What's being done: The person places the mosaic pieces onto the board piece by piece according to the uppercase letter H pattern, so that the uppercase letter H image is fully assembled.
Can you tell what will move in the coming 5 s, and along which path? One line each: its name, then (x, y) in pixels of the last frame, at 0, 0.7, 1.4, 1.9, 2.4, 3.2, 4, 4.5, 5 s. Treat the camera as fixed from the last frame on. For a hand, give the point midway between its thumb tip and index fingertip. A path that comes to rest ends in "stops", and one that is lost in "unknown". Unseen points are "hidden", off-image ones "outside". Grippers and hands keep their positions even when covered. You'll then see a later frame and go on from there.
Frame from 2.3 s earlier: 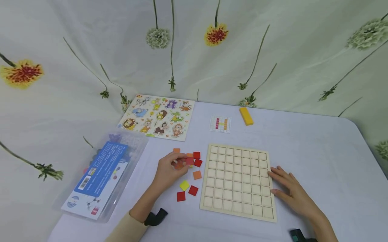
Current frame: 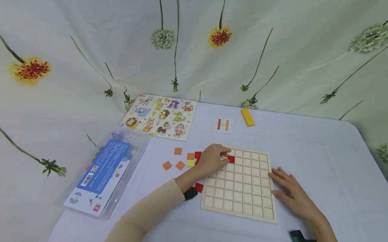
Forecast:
red square tile: (184, 192) (184, 192) (188, 188) (188, 189) (188, 189) (210, 162) (232, 164) (231, 166) (231, 168)
left hand: (222, 155) (178, 178) (180, 187) (180, 187) (181, 188) (202, 163) (224, 163) (223, 166) (224, 167)

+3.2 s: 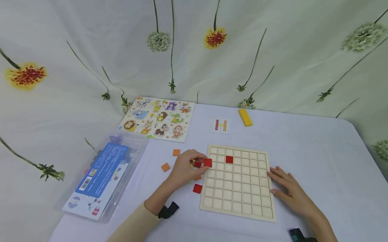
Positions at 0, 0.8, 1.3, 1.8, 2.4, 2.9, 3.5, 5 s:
red square tile: (207, 163) (229, 164) (229, 166) stops
left hand: (200, 164) (222, 164) (221, 166) (222, 167) (216, 164) (189, 177) (188, 184) (189, 188)

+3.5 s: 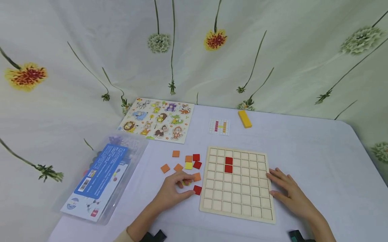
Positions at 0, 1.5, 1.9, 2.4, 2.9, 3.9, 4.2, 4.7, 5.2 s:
red square tile: (198, 190) (197, 190) (205, 175) (227, 172) (229, 175) stops
left hand: (188, 185) (189, 189) (196, 176) (218, 172) (221, 175) (222, 176) (211, 165) (188, 149) (189, 154)

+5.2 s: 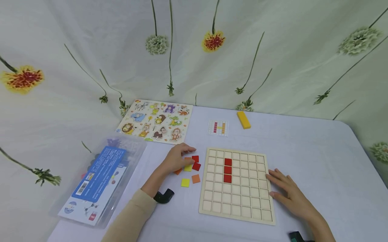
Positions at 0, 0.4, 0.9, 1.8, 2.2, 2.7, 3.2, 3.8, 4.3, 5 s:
red square tile: (195, 159) (195, 159) (196, 159) (196, 157) (198, 154) (212, 163) (228, 183) (228, 187) stops
left hand: (188, 155) (187, 157) (188, 158) (188, 157) (191, 154) (204, 164) (220, 183) (220, 187) (219, 187) (192, 158)

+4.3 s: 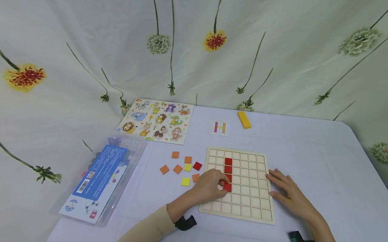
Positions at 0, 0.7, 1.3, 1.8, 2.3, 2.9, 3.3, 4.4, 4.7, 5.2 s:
red square tile: (198, 166) (198, 166) (198, 166) (198, 166) (198, 166) (198, 165) (200, 160) (227, 197) stops
left hand: (219, 187) (193, 157) (191, 161) (190, 163) (189, 165) (191, 165) (193, 160) (218, 197) stops

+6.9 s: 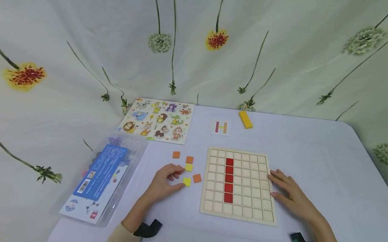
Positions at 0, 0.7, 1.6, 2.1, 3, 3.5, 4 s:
yellow square tile: (187, 182) (187, 182) (186, 181) (206, 171) (237, 178) stops
left hand: (177, 177) (179, 181) (178, 181) (198, 173) (228, 178) stops

